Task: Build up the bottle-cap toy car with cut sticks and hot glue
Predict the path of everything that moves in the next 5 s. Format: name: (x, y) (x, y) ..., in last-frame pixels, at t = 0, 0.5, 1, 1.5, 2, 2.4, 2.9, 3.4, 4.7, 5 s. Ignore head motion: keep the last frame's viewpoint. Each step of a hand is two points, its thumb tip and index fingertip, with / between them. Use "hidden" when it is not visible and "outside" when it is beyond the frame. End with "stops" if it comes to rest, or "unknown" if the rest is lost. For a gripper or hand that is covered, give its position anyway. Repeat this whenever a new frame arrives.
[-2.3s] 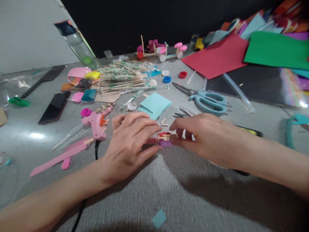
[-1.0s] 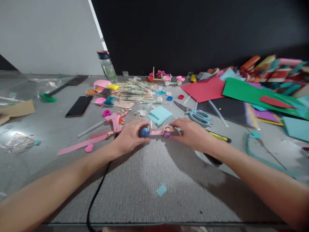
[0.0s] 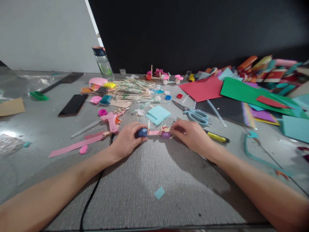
left hand: (148, 137)/(147, 132) (148, 138)/(147, 130) (149, 136)/(147, 126) (166, 149)/(164, 140) (166, 152)/(163, 138) (165, 152)/(162, 131) (154, 155)/(156, 144) (165, 160)/(173, 157) (148, 135)/(150, 130) (148, 126)/(146, 118)
right hand: (171, 130)/(171, 133) (170, 132)/(172, 132) (171, 130)/(169, 132) (170, 131)/(170, 134) (170, 131)/(171, 135) (170, 132)/(169, 132) (182, 136)/(186, 142) (171, 165)/(159, 168) (168, 134)/(167, 129) (183, 121)/(181, 118)

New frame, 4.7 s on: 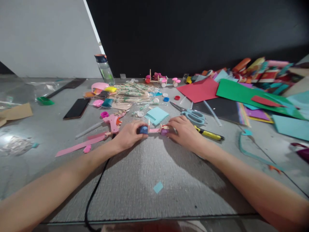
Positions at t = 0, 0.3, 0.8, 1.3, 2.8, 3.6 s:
small light-blue paper scrap: (158, 187) (158, 187) (156, 181) (156, 172) (166, 145) (166, 145)
left hand: (147, 135)/(148, 130) (147, 126)/(145, 119) (136, 124)/(136, 128) (132, 123)/(136, 125) (112, 103)/(112, 102) (101, 112)/(100, 107)
right hand: (166, 133)/(165, 128) (178, 121)/(177, 118) (158, 181)/(157, 178) (160, 174)/(161, 172) (193, 116)/(193, 118) (195, 116)/(196, 119)

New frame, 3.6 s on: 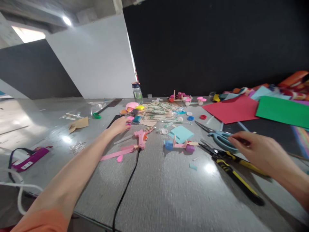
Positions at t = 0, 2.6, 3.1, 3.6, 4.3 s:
bag of pink clay: (129, 119) hidden (129, 110) (122, 108) (188, 167)
left hand: (133, 125)/(132, 122) (136, 119)/(135, 117) (130, 120)/(129, 117) (127, 110)/(124, 108) (185, 170)/(180, 171)

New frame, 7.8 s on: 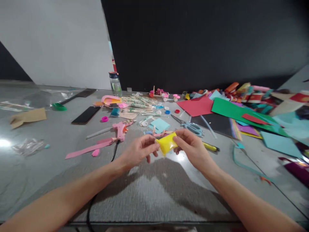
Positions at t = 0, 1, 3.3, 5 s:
bag of yellow clay: (167, 143) (163, 154) hidden hidden
left hand: (162, 146)/(160, 145) (160, 160)/(158, 167) (116, 118)/(111, 117) (71, 102)/(61, 94)
right hand: (173, 136)/(172, 137) (162, 160)/(162, 166) unknown

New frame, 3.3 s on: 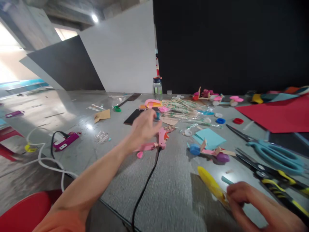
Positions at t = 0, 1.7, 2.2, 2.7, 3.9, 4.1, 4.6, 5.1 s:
bag of yellow clay: hidden hidden hidden (221, 188) (213, 187) (212, 185) (214, 191) (217, 193)
left hand: (160, 123)/(155, 121) (125, 106)/(120, 99) (158, 129)/(159, 122) (219, 198)/(227, 173) (211, 194)/(215, 185) (213, 191)/(214, 182) (216, 198)/(219, 187) (218, 203)/(220, 192)

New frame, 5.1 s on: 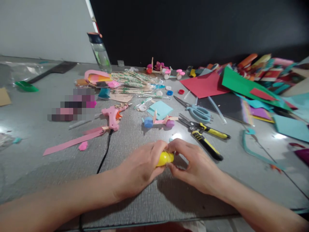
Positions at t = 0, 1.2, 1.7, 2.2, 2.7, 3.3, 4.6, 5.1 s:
bag of yellow clay: (163, 159) (156, 155) (156, 151) (158, 153) (156, 151) (156, 151) (165, 171) (165, 171)
small lump of yellow clay: hidden (176, 155) (179, 135) (183, 144) (177, 147) (185, 148) (179, 149) hidden
left hand: (164, 166)/(166, 157) (158, 161)/(158, 155) (160, 158)/(158, 151) (161, 159)/(159, 152) (159, 157)/(159, 150) (159, 155)/(157, 151) (187, 136)/(195, 135) (237, 158)/(228, 131)
right hand: (171, 163)/(168, 158) (176, 158)/(174, 158) (171, 151)/(176, 132) (182, 143)/(178, 144) (171, 152)/(167, 148) (182, 147)/(179, 149) (219, 141)/(217, 113) outside/(205, 139)

